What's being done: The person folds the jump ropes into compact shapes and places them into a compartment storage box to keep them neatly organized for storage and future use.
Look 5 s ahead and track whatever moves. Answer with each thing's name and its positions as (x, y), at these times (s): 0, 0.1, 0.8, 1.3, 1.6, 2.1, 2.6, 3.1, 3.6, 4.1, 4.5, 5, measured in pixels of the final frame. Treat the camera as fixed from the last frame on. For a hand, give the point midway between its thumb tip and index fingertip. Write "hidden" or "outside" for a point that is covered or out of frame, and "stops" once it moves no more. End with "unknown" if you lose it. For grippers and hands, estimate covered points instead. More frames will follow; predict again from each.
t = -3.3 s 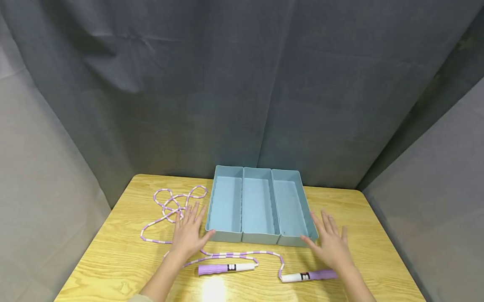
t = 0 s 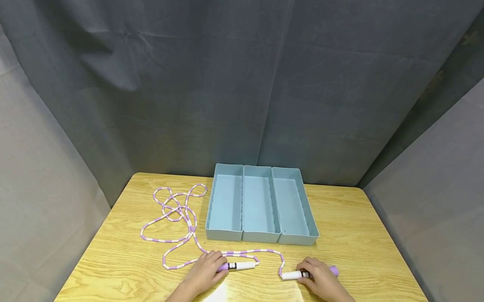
purple and white beaded jump rope: (225, 255) (225, 255) (225, 254) (226, 256) (225, 256) (227, 254) (231, 250) (238, 248) (244, 248) (247, 248) stops
left hand: (235, 263) (235, 263) (235, 261) (235, 256) (235, 255) (240, 251) (245, 246) (251, 245) (255, 242) (258, 244) (258, 243) (261, 246)
right hand: (302, 272) (302, 271) (301, 266) (299, 257) (298, 252) (296, 245) (297, 236) (293, 233) (285, 233) (280, 232) (274, 231) (274, 230)

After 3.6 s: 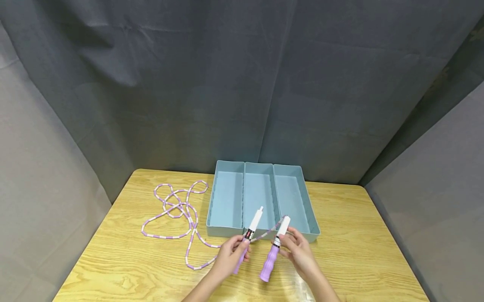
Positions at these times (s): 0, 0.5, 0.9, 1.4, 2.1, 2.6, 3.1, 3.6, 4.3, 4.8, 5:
left hand: (256, 239) (259, 241) (259, 241) (262, 243) (266, 248) (266, 256) (266, 254) (262, 256) (264, 258) (259, 257) (257, 256)
right hand: (286, 230) (281, 230) (275, 228) (275, 227) (274, 220) (270, 219) (271, 219) (272, 216) (270, 217) stops

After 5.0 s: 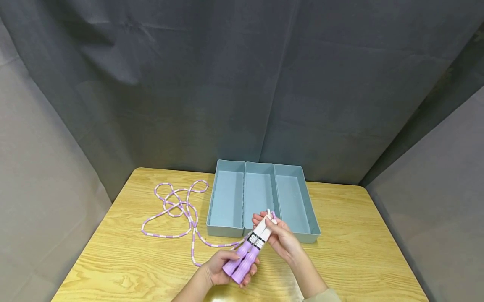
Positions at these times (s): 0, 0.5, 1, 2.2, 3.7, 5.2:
purple and white beaded jump rope: (246, 247) (245, 244) (242, 242) (242, 249) (236, 242) (229, 233)
left hand: (257, 256) (255, 259) (253, 257) (252, 264) (246, 257) (243, 246)
right hand: (269, 214) (268, 214) (275, 222) (273, 214) (269, 225) (268, 232)

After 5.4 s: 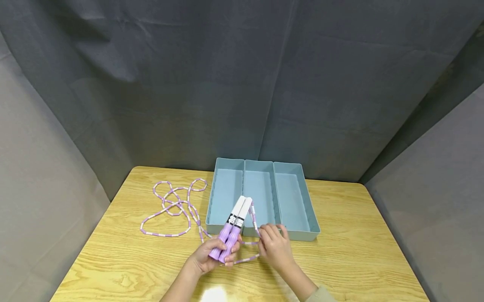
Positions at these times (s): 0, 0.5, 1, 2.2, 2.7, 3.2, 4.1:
purple and white beaded jump rope: (227, 230) (225, 227) (223, 225) (218, 220) (216, 218) stops
left hand: (241, 242) (239, 240) (238, 237) (237, 231) (234, 228) (231, 224) (232, 223)
right hand: (267, 232) (270, 236) (270, 239) (271, 245) (274, 246) (274, 239) (270, 232)

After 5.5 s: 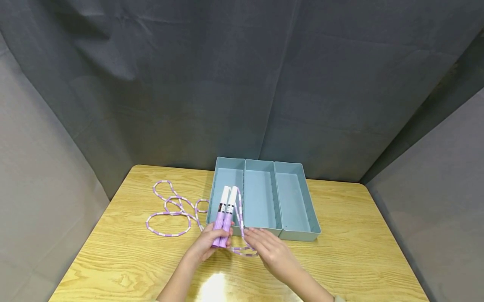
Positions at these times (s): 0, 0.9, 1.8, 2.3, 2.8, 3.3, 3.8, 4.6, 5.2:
purple and white beaded jump rope: (219, 219) (228, 229) (227, 235) (228, 230) (230, 231) (232, 232) (234, 233) (227, 233) (225, 230)
left hand: (239, 227) (243, 241) (241, 250) (244, 244) (251, 238) (254, 233) (253, 232) (241, 238) (233, 239)
right hand: (257, 238) (256, 232) (266, 217) (261, 220) (252, 225) (248, 225) (248, 224) (255, 220) (260, 214)

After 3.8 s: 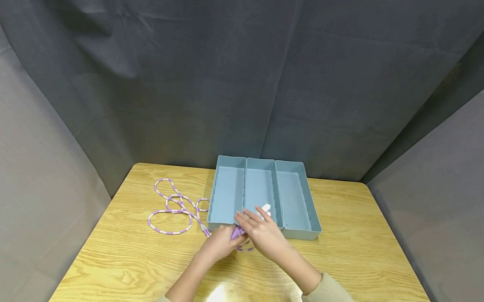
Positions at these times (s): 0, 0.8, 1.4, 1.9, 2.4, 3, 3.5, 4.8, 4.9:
purple and white beaded jump rope: (235, 232) (229, 231) (226, 229) (223, 229) (227, 236) (231, 235) (231, 226) (222, 211) (221, 210)
left hand: (255, 230) (242, 237) (234, 237) (233, 239) (234, 249) (237, 247) (239, 238) (234, 217) (234, 216)
right hand: (249, 222) (256, 219) (262, 213) (271, 207) (268, 208) (260, 218) (261, 223) (257, 234) (257, 235)

